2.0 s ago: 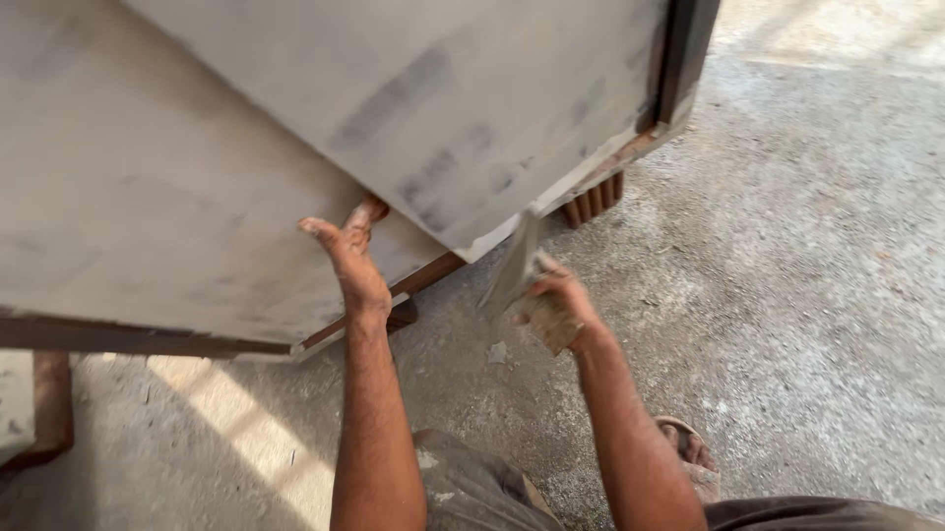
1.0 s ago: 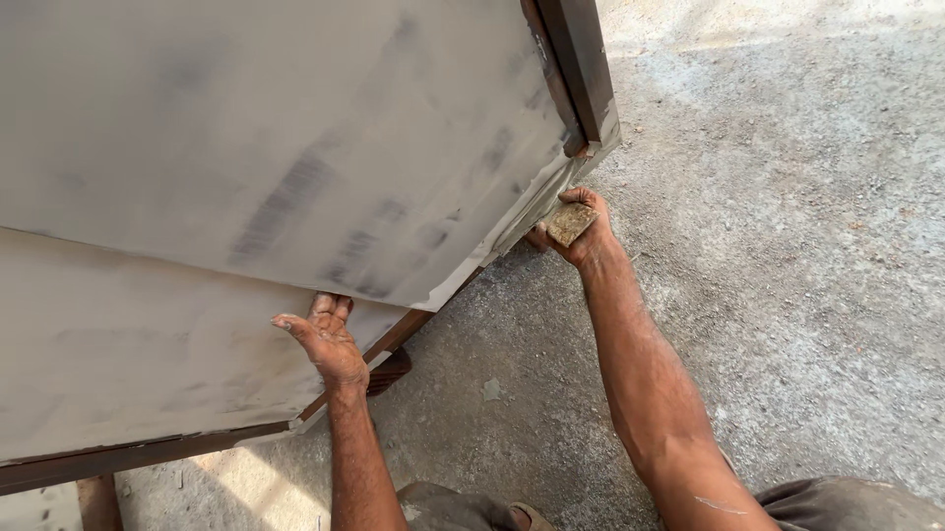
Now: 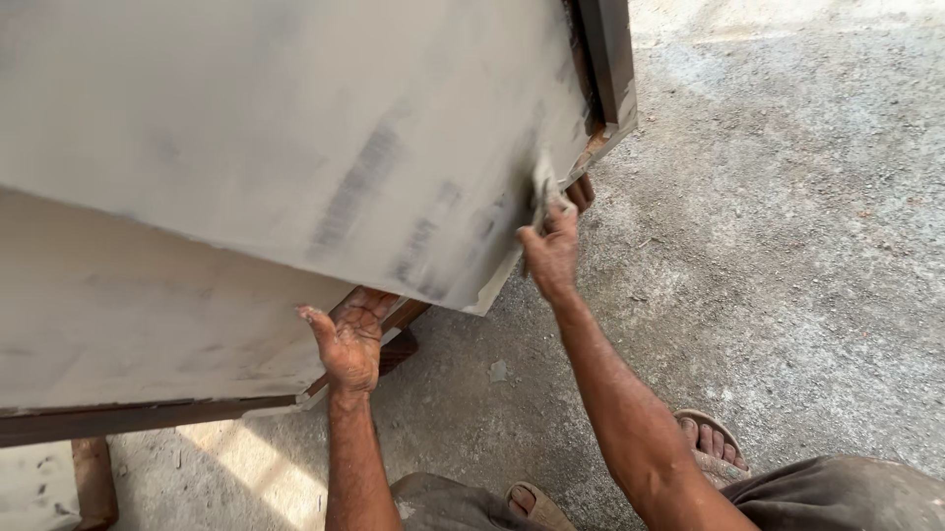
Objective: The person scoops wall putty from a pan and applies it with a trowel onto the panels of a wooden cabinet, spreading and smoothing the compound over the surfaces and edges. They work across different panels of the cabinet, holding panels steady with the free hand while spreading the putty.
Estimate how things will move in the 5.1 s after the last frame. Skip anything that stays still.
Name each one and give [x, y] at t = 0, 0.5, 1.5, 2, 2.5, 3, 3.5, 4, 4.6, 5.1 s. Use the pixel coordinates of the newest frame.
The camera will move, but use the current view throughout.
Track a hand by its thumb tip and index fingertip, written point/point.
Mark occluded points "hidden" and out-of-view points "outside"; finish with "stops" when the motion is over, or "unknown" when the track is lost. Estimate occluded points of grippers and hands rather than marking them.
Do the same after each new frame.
wide metal putty trowel: [545, 192] [499, 261] [606, 219] [612, 97] [617, 106] [570, 157] [527, 220] [483, 286] [472, 392] [650, 217]
putty-coated cabinet door with lock slot: [347, 133] [365, 139] [444, 158] [445, 147] [443, 160] [434, 164] [440, 162] [452, 162] [449, 155] [425, 143]
left hand: [300, 318]/[379, 277] [300, 315]/[390, 269] [346, 285]/[382, 248] [355, 282]/[387, 248] [364, 276]/[403, 278] [372, 261]/[396, 296] [368, 263]/[404, 259] [360, 276]/[375, 239] [348, 290]/[374, 240] [320, 289]/[344, 235]
right hand: [526, 235]/[546, 199] [471, 300]/[496, 274] [592, 243]/[597, 213] [613, 128]/[594, 80] [620, 138]/[595, 98] [572, 194]/[563, 176] [525, 265]/[521, 239] [481, 327]/[482, 295] [496, 405]/[469, 386] [666, 251]/[634, 210]

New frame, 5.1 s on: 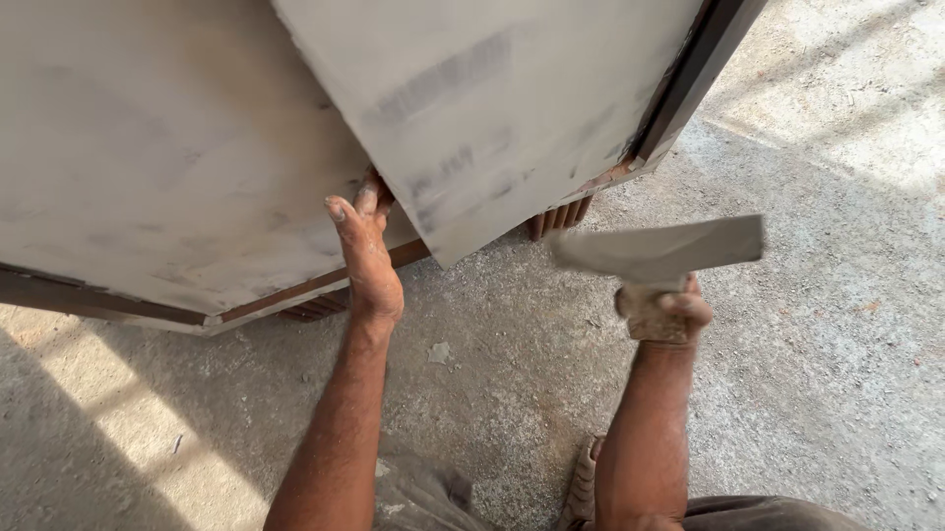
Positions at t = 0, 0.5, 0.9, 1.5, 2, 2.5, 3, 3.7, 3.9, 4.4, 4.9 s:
wide metal putty trowel: [659, 261] [664, 157] [634, 147] [656, 140] [669, 142] [652, 143] [664, 138] [649, 163] [665, 187] [677, 211] outside
putty-coated cabinet door with lock slot: [495, 106] [484, 88] [481, 95] [487, 102] [484, 103] [485, 111] [486, 110] [486, 112] [488, 112] [485, 98] hidden
left hand: [333, 213]/[355, 163] [368, 217]/[367, 178] [383, 208]/[380, 180] [372, 202]/[393, 190] [367, 200]/[388, 203] [357, 200]/[364, 172] [355, 201]/[358, 175] [340, 204]/[334, 174] [347, 199]/[353, 169] [311, 197]/[316, 145] unknown
right hand: [660, 296]/[648, 250] [658, 195]/[662, 149] [621, 173]/[633, 138] [647, 171]/[646, 130] [671, 178]/[668, 131] [643, 172]/[639, 137] [662, 171]/[656, 134] [650, 196]/[648, 150] [665, 213]/[665, 169] [678, 228]/[685, 203] outside

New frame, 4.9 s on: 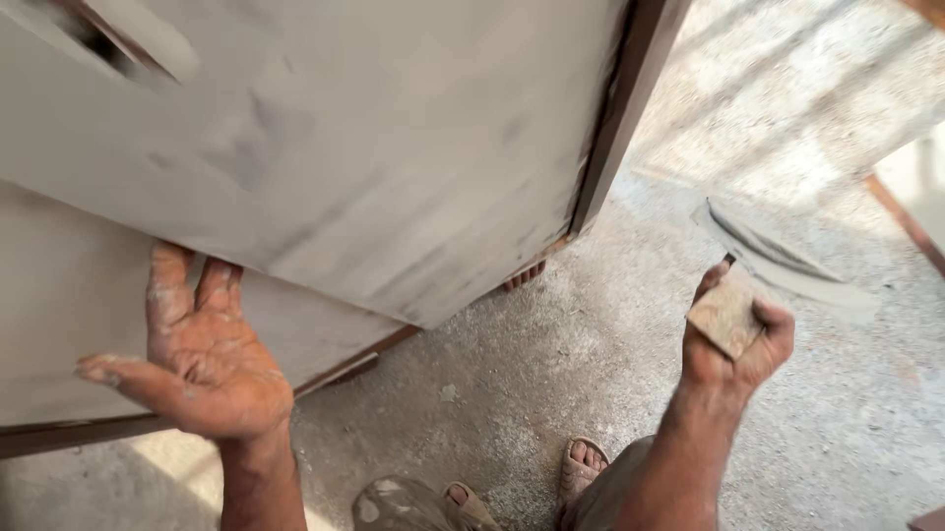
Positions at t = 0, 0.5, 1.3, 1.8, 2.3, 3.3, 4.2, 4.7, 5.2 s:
wide metal putty trowel: [765, 274] [862, 286] hidden hidden hidden hidden hidden hidden hidden
right hand: [754, 305]/[772, 259] outside/[919, 143] unknown

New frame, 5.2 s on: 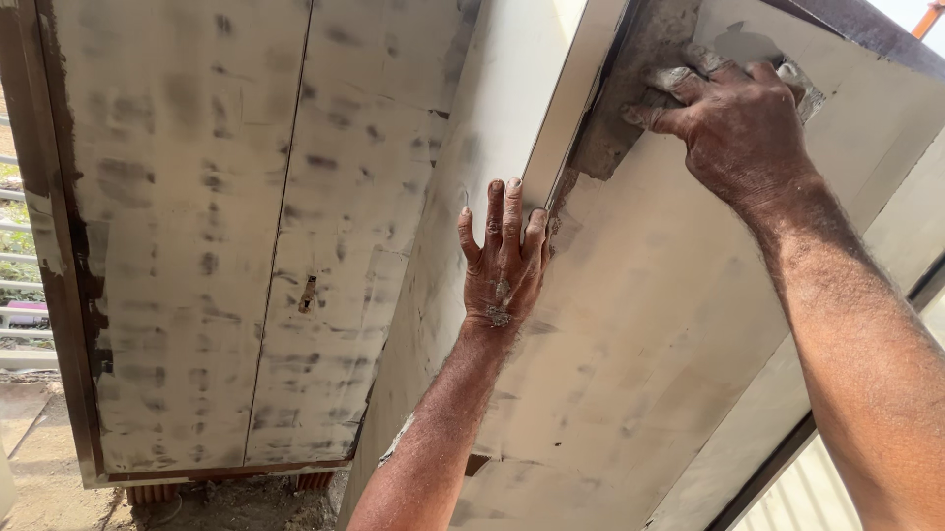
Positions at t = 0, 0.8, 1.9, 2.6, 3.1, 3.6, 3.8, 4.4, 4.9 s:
wide metal putty trowel: [650, 81] [811, 124] [815, 206] [649, 68] [721, 83] [860, 124] [884, 137] [804, 243] [622, 175]
left hand: [542, 231]/[537, 211] [524, 229]/[511, 216] [534, 224]/[495, 191] [545, 230]/[512, 201] [539, 231]/[522, 220] [527, 225]/[515, 223] [523, 227]/[510, 222] [526, 237]/[506, 214] [525, 263]/[509, 247]
right hand: [678, 107]/[643, 120] [822, 198]/[786, 161] [835, 263]/[780, 242] [671, 104]/[636, 112] [744, 118]/[705, 123] [881, 161]/[845, 161] [920, 174]/[874, 168] [833, 303]/[791, 286] [641, 213]/[610, 207]

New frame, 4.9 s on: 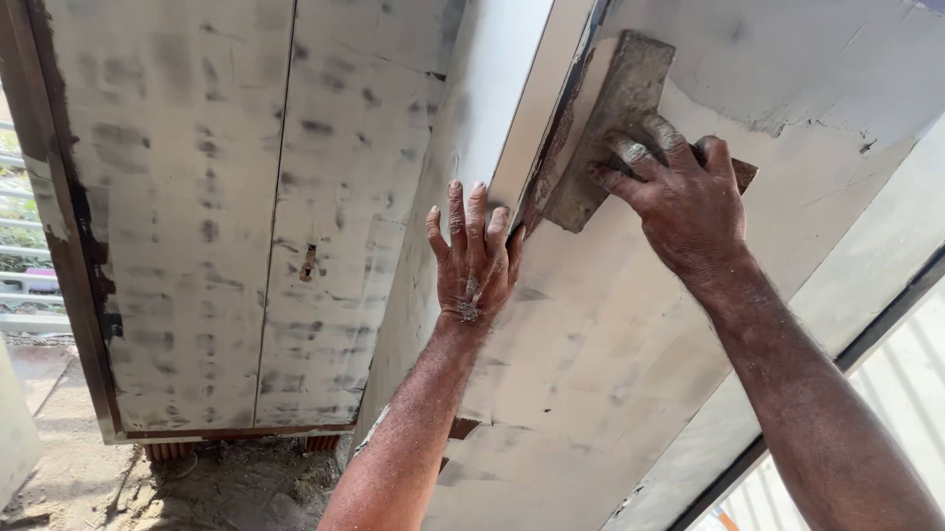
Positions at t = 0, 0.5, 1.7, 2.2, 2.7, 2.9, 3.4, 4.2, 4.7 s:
wide metal putty trowel: [617, 136] [771, 181] [734, 263] [616, 128] [756, 156] [834, 182] [837, 298] [609, 250] [610, 283]
left hand: [517, 229]/[499, 212] [505, 226]/[490, 222] [512, 230]/[489, 214] [520, 236]/[505, 223] [514, 234]/[498, 228] [509, 234]/[491, 229] [498, 232]/[483, 227] [486, 300]/[490, 278] [495, 296]/[495, 277]
right hand: [636, 176]/[604, 170] [791, 229]/[738, 212] [747, 328]/[704, 298] [628, 175]/[615, 171] [762, 205]/[732, 196] [845, 233]/[805, 220] [846, 354]/[817, 320] [556, 302]/[576, 246] [607, 342]/[573, 311]

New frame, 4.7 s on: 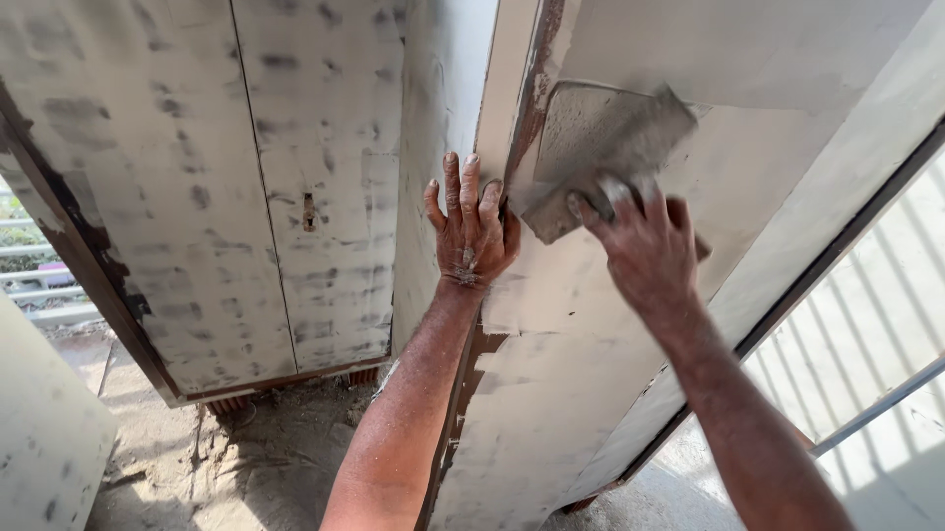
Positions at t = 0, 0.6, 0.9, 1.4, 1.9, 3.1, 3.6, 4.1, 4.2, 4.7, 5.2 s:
wide metal putty trowel: [614, 170] [695, 157] [762, 153] [856, 191] [629, 241] [586, 109] [741, 147] [893, 182] [904, 230] [595, 256] [562, 281]
left hand: [499, 204]/[495, 183] [483, 201]/[481, 191] [468, 201]/[464, 188] [460, 201]/[456, 192] [476, 199]/[464, 186] [495, 208]/[480, 181] [485, 208]/[468, 189] [475, 210]/[456, 186] [481, 207]/[454, 182] [483, 196]/[462, 154] [493, 184]/[463, 144]
right hand: [617, 230]/[580, 205] [703, 201]/[661, 194] [767, 197]/[725, 195] [842, 241]/[807, 221] [638, 287]/[644, 286] [601, 179]/[582, 166] [741, 205]/[710, 191] [879, 234]/[849, 225] [877, 274]/[856, 251] [569, 307]/[566, 261] [528, 322]/[532, 272]

